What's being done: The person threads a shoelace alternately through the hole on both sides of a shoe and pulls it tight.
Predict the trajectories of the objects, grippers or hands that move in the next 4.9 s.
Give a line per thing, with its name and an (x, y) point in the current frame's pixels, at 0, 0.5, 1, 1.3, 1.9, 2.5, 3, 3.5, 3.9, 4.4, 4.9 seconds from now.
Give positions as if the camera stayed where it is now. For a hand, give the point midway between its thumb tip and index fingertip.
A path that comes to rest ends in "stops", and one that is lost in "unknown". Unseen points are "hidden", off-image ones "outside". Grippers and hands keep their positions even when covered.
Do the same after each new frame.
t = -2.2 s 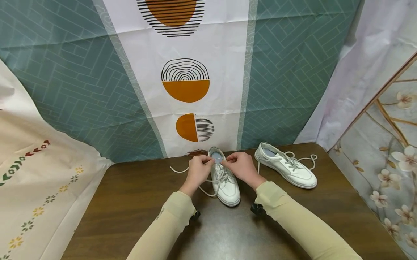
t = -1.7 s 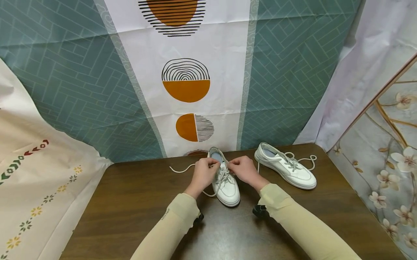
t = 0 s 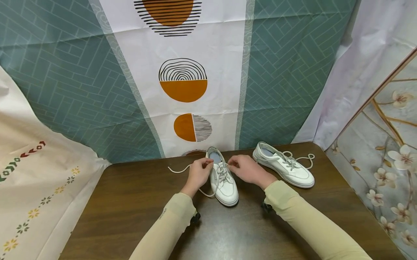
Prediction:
left hand: (211, 162) (211, 163) (211, 163) (211, 163) (200, 160) (172, 169) (178, 174) (214, 161) (216, 158) (208, 164) (211, 174)
right hand: (226, 164) (232, 167) (249, 155) (250, 156) (246, 162) (242, 157) (241, 156) (219, 152) (213, 159) (220, 160) (221, 163)

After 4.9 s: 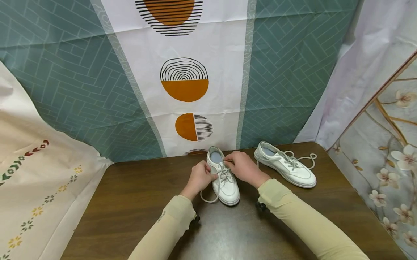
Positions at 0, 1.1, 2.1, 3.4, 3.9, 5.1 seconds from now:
left hand: (212, 174) (218, 168) (217, 170) (207, 163) (203, 165) (206, 172)
right hand: (222, 162) (221, 164) (220, 167) (229, 182) (231, 179) (231, 179)

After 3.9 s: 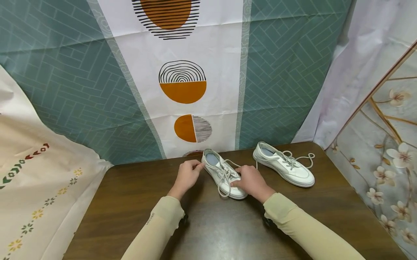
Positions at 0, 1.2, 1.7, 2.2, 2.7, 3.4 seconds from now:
left hand: (202, 166) (206, 173) (189, 166) (173, 163) (167, 164) unknown

